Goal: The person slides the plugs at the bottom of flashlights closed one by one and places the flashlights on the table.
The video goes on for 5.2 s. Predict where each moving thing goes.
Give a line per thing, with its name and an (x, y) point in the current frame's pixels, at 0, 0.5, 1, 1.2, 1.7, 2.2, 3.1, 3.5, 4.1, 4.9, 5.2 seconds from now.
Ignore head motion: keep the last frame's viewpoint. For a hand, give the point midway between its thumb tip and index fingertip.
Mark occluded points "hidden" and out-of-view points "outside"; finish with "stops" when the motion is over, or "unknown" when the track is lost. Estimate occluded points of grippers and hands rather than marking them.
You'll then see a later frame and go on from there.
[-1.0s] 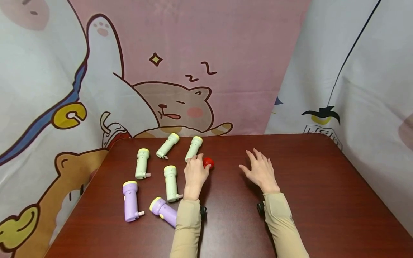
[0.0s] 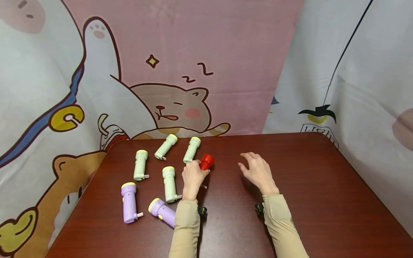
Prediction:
red flashlight: (205, 166) (204, 161) (207, 160) (208, 160) (209, 160) (210, 159) stops
left hand: (208, 169) (206, 159) (208, 156) (209, 156) (211, 156) (211, 155) (214, 156) stops
right hand: (242, 160) (231, 164) (223, 169) (221, 171) (219, 171) (218, 171) (220, 172) (220, 172) stops

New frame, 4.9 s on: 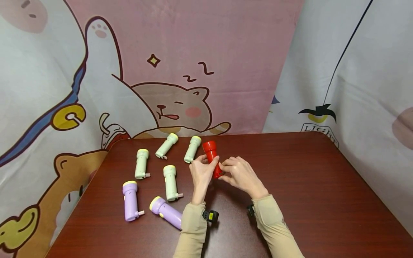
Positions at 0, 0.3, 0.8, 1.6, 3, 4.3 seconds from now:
red flashlight: (213, 159) (213, 159) (213, 158) (220, 156) (261, 165) (258, 164)
left hand: (216, 156) (216, 157) (216, 156) (222, 153) (265, 162) (240, 153)
right hand: (221, 174) (221, 174) (222, 173) (228, 169) (275, 156) (264, 163)

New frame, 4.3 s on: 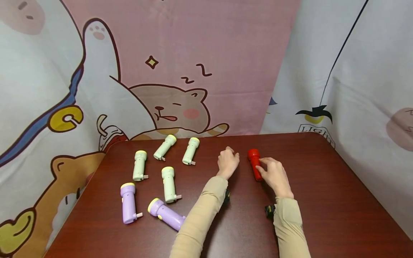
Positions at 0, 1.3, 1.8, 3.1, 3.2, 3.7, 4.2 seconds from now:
pale green flashlight: (190, 150) (193, 145) (193, 145) (211, 155) (211, 156) (214, 157) (217, 157)
left hand: (238, 154) (193, 149) (193, 150) (213, 155) (214, 156) (216, 157) (219, 157)
right hand: (262, 164) (261, 166) (261, 166) (260, 165) (260, 166) (260, 162) (242, 163)

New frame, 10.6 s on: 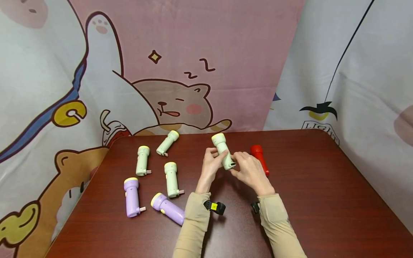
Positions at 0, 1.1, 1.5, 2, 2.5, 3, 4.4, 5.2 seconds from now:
pale green flashlight: (223, 151) (227, 155) (232, 160) (243, 164) (245, 161) stops
left hand: (226, 150) (228, 155) (234, 160) (246, 164) (247, 161) (249, 161) (219, 154) (175, 171)
right hand: (234, 165) (259, 159) stops

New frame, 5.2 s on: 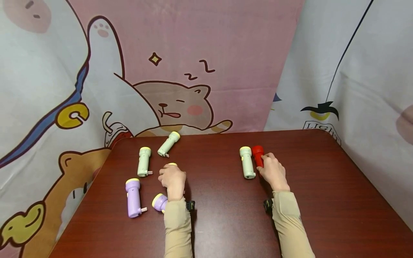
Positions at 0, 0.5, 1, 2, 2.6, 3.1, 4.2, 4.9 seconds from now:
pale green flashlight: (172, 166) (174, 175) (177, 178) (189, 166) (194, 162) (200, 159) (207, 156) (209, 155)
left hand: (176, 171) (176, 181) (180, 180) (195, 167) (200, 162) (205, 157) (212, 155) (214, 154)
right hand: (262, 162) (263, 162) (263, 162) (261, 160) (252, 156) (239, 156) (222, 167) (221, 168)

